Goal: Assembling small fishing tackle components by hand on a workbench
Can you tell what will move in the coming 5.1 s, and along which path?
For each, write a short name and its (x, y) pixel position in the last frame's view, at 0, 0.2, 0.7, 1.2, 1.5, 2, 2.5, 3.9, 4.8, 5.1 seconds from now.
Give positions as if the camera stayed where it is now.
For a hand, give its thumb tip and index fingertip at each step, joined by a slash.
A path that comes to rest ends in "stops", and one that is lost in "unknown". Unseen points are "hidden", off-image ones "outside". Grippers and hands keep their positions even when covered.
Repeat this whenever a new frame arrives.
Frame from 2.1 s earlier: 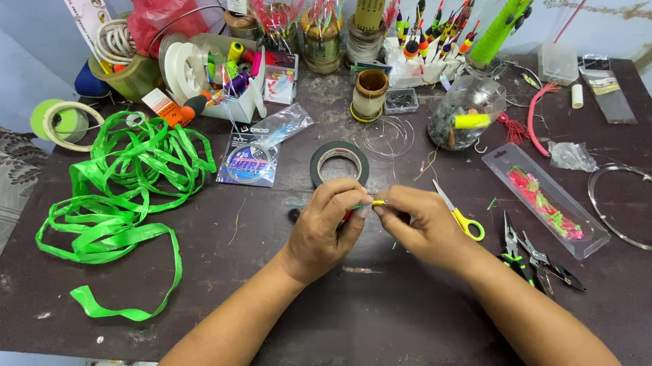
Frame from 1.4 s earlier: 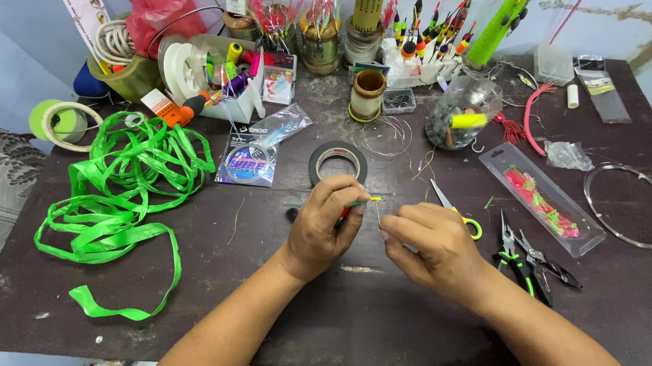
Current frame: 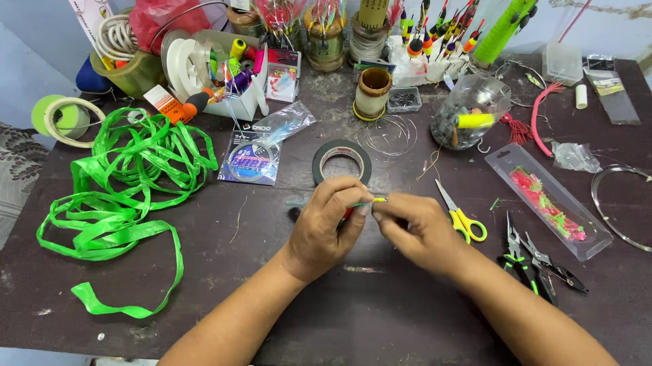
thin yellowish tying thread: (376, 210) (378, 222) (382, 225) (390, 196) (386, 190) (381, 186) (375, 217) (380, 189) (383, 226) (387, 212)
right hand: (383, 219)/(369, 218) (382, 230)/(377, 235) (386, 232)/(379, 235) (396, 193)/(382, 196) (389, 188)/(379, 191) (383, 178)/(372, 182) (376, 223)/(371, 231) (382, 184)/(371, 187) (384, 230)/(377, 233) (388, 215)/(382, 219)

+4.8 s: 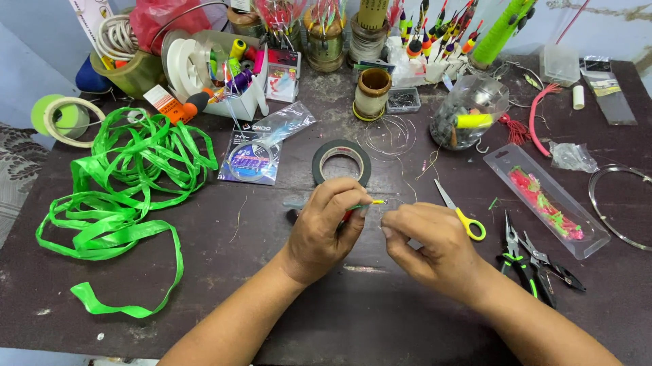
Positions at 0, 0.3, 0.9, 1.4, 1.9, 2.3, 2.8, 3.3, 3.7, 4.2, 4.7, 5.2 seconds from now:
thin yellowish tying thread: (383, 225) (387, 210) (382, 195) (381, 185) (377, 195) (380, 222) (383, 204) (380, 187) (375, 207) (381, 225) (384, 193) (378, 184)
right hand: (385, 229)/(377, 231) (389, 214)/(382, 217) (386, 195)/(377, 203) (384, 182)/(375, 184) (379, 194)/(367, 198) (386, 227)/(372, 226) (387, 206)/(375, 210) (383, 187)/(374, 190) (377, 209)/(362, 207) (386, 231)/(377, 239) (389, 193)/(379, 195) (382, 178)/(372, 184)

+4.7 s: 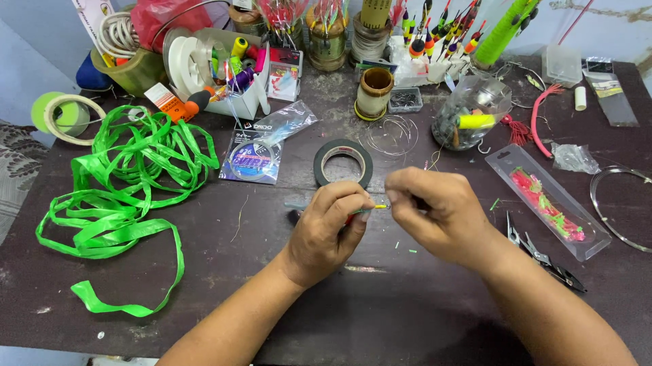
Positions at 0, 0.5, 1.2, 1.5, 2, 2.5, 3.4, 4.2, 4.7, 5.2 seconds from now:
thin yellowish tying thread: (387, 194) (381, 185) (388, 226) (389, 205) (381, 188) (380, 226) (384, 201) (381, 244) (383, 225) (376, 205)
left hand: (367, 212)/(372, 202) (366, 214)/(374, 202) (366, 210)/(372, 200) (369, 214)/(374, 204) (367, 216)/(375, 207) (362, 210)/(368, 198) (368, 229)/(376, 223) (357, 223)/(368, 219) (367, 225)/(372, 222) (366, 230)/(373, 224)
right hand: (391, 194)/(382, 196) (385, 179)/(375, 185) (394, 228)/(383, 233) (394, 207)/(382, 207) (383, 184)/(374, 190) (386, 230)/(371, 231) (386, 199)/(373, 203) (387, 249)/(393, 260) (385, 225)/(380, 234) (377, 204)/(363, 208)

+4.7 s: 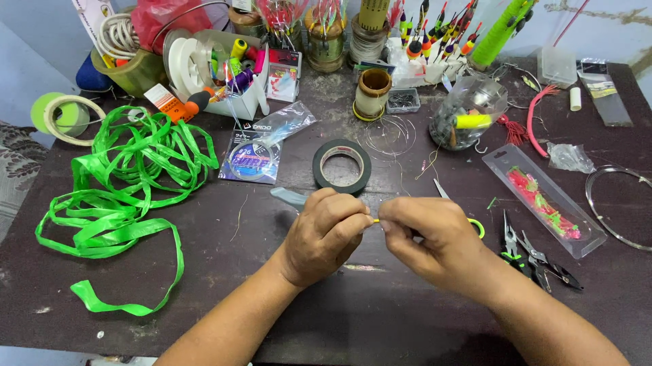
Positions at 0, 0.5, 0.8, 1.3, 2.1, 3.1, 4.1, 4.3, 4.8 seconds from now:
thin yellowish tying thread: (381, 223) (374, 204) (375, 234) (384, 241) (387, 209) (380, 241) (382, 206) (381, 208) (373, 210)
right hand: (383, 223)/(378, 232) (375, 203)/(361, 207) (379, 239)/(371, 244) (388, 242)/(388, 248) (395, 207)/(378, 210) (385, 247)/(390, 254) (388, 204)/(378, 208) (385, 207)/(371, 210) (374, 210)/(363, 211)

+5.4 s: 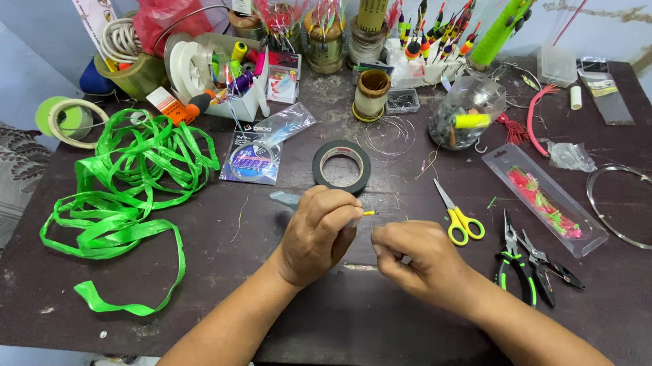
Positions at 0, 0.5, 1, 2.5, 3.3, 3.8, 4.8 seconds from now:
thin yellowish tying thread: (373, 241) (375, 241) (378, 209) (367, 240) (376, 210) (379, 205) (364, 217)
left hand: (352, 223)/(358, 212) (350, 212)/(365, 212) (360, 222)/(371, 217) (350, 213)/(362, 212) (357, 223)/(369, 219) (356, 224)/(367, 220) (350, 219)/(360, 209)
right hand: (380, 246)/(384, 254) (381, 249)/(387, 259) (382, 207)/(372, 213) (376, 247)/(379, 257) (379, 210)/(382, 212) (385, 207)/(383, 210) (367, 221)/(355, 217)

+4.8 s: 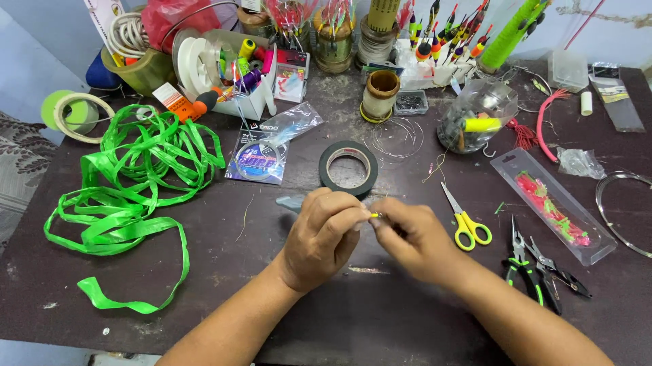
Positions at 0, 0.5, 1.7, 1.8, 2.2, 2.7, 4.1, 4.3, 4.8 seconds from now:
thin yellowish tying thread: (372, 220) (378, 243) (370, 217) (368, 227) (377, 240) (386, 222) (370, 220) (371, 229) (379, 237)
right hand: (374, 223)/(362, 219) (382, 251)/(388, 259) (378, 222)/(368, 221) (376, 234)/(363, 232) (382, 244)/(388, 253) (388, 222)/(377, 226) (374, 221)/(365, 225) (374, 235)/(370, 239) (384, 247)/(394, 259)

